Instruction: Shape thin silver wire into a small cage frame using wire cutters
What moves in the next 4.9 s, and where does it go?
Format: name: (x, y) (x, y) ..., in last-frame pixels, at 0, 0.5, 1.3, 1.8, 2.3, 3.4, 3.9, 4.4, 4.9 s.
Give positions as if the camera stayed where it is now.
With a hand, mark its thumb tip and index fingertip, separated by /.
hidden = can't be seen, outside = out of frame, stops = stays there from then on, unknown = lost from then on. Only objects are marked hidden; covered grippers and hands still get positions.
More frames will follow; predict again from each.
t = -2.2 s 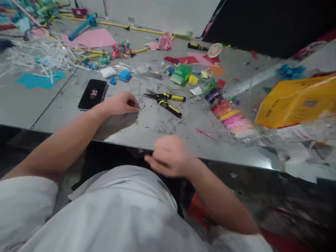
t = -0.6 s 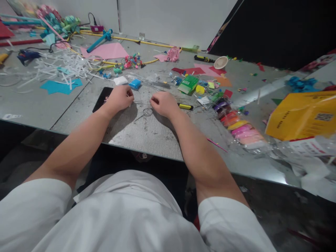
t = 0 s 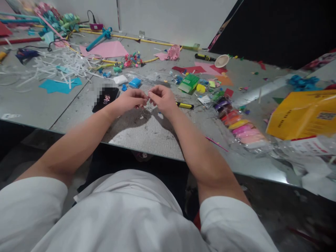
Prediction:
thin silver wire piece: (148, 99) (146, 100) (146, 99) (140, 101) (142, 102) (139, 86) (140, 89) (145, 89) (146, 90)
left hand: (147, 103)/(145, 101) (144, 104)/(141, 100) (144, 103)/(140, 101) (144, 106)/(140, 101) (142, 106)/(141, 102) (140, 86)/(138, 82) (140, 88)/(137, 86) (145, 94)/(140, 91) (148, 92)/(143, 89)
right hand: (138, 91)/(150, 94) (136, 93)/(148, 96) (138, 92)/(148, 95) (139, 100)/(141, 102) (143, 99)/(135, 102) (132, 109)/(139, 103) (139, 100)/(141, 101) (143, 88)/(146, 81) (146, 83)/(150, 85)

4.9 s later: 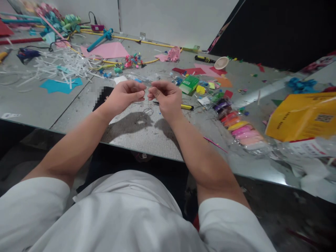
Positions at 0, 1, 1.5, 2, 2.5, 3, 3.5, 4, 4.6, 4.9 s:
left hand: (148, 92)/(143, 89) (141, 87)/(139, 92) (144, 85)/(140, 85) (144, 85)/(139, 86) (143, 84)/(138, 88) (141, 84)/(139, 87) (142, 82)/(137, 85) (146, 86)/(138, 89) stops
right hand: (146, 84)/(150, 86) (142, 82)/(149, 87) (143, 80)/(150, 90) (141, 89)/(148, 94) (136, 89)/(147, 96) (135, 87)/(147, 95) (135, 85)/(146, 94) (136, 88)/(147, 97) stops

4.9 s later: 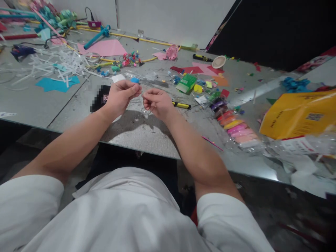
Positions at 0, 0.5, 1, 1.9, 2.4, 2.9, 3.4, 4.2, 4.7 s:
thin silver wire piece: (142, 93) (146, 94) (155, 108) (152, 100) stops
silver wire loop with tail: (146, 112) (146, 112) (147, 111) (146, 109) (146, 105) stops
left hand: (142, 83)/(134, 89) (145, 96)/(141, 100) (142, 115)/(141, 112) (146, 111)/(144, 109) (148, 111)/(146, 108) (145, 107)/(144, 106) (146, 106)/(145, 105) (147, 108)/(144, 105) (148, 104)/(145, 101)
right hand: (133, 87)/(144, 96) (140, 93)/(147, 97) (147, 102)/(157, 103) (143, 93)/(154, 97) (144, 91)/(154, 97) (143, 88)/(153, 94) (145, 83)/(153, 92) (142, 87)/(151, 93) (142, 86)/(151, 92)

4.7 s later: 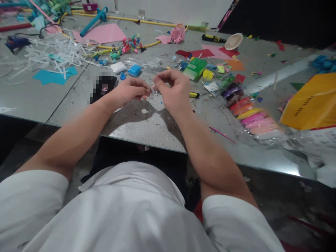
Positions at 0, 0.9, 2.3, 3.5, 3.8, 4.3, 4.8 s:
thin silver wire piece: (154, 87) (161, 78) (153, 83) (152, 86) (149, 90) (147, 89) (145, 87)
silver wire loop with tail: (149, 92) (146, 83) (145, 83) (144, 86) (141, 90) stops
left hand: (150, 94)/(147, 91) (146, 82)/(139, 81) (144, 80)/(137, 82) (140, 71)/(135, 84) (137, 73)/(132, 84) (134, 66)/(130, 79) (138, 68)/(135, 79)
right hand: (144, 73)/(154, 80) (159, 62)/(174, 71) (150, 71)/(158, 77) (137, 90)/(153, 93) (136, 89)/(150, 92) (132, 92)/(148, 97) (133, 90)/(147, 93)

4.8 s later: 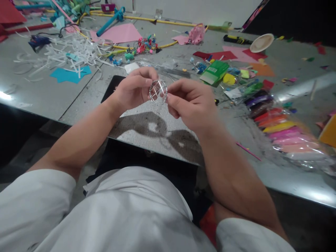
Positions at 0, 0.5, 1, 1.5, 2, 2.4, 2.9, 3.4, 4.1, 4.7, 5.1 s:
thin silver wire piece: (160, 90) (163, 86) (165, 94) (159, 103) (159, 104) (160, 104) (167, 99) (176, 92) (179, 88) (182, 82) (188, 78)
silver wire loop with tail: (154, 90) (157, 86) (159, 93) (157, 101) (157, 101) (158, 101) (160, 98) (161, 97) (164, 93) (164, 85) (163, 85)
left hand: (154, 70)/(149, 81) (146, 64)/(144, 78) (154, 62)/(154, 82) (148, 65)/(146, 91) (156, 67)/(149, 91) (158, 71)/(152, 89) (170, 83)/(158, 90) (172, 87)/(157, 91) (167, 76)/(157, 89) (166, 86)/(153, 89) (164, 85)/(149, 90)
right hand: (149, 94)/(164, 98) (148, 97)/(171, 97) (149, 98)/(170, 102) (148, 109)/(162, 108) (150, 102)/(168, 106) (147, 106)/(164, 107) (151, 88)/(173, 98) (188, 38)/(174, 87) (164, 91)/(171, 88) (167, 76)/(181, 78) (173, 73)/(184, 77)

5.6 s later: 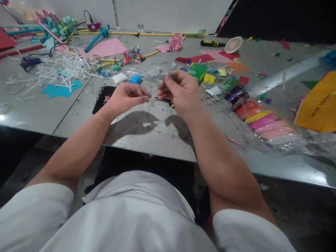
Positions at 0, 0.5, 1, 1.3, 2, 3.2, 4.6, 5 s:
thin silver wire piece: (165, 83) (160, 90) (160, 91) (158, 91) (147, 98) (146, 95) (139, 99) (137, 100)
silver wire loop with tail: (149, 97) (154, 100) (155, 103) (153, 105) (146, 101) (148, 96) (143, 100) (140, 101)
left hand: (153, 99)/(138, 100) (155, 106)/(147, 98) (157, 112)/(151, 104) (155, 114)/(151, 102) (153, 100)/(147, 96) (146, 91)/(136, 90) (145, 95)/(141, 92) (146, 95)/(141, 92)
right hand: (157, 76)/(164, 80) (147, 81)/(158, 87) (148, 81)/(156, 90) (149, 81)/(153, 88) (138, 94)/(150, 85) (152, 94)/(148, 101) (155, 91)/(158, 95) (157, 90)/(155, 92)

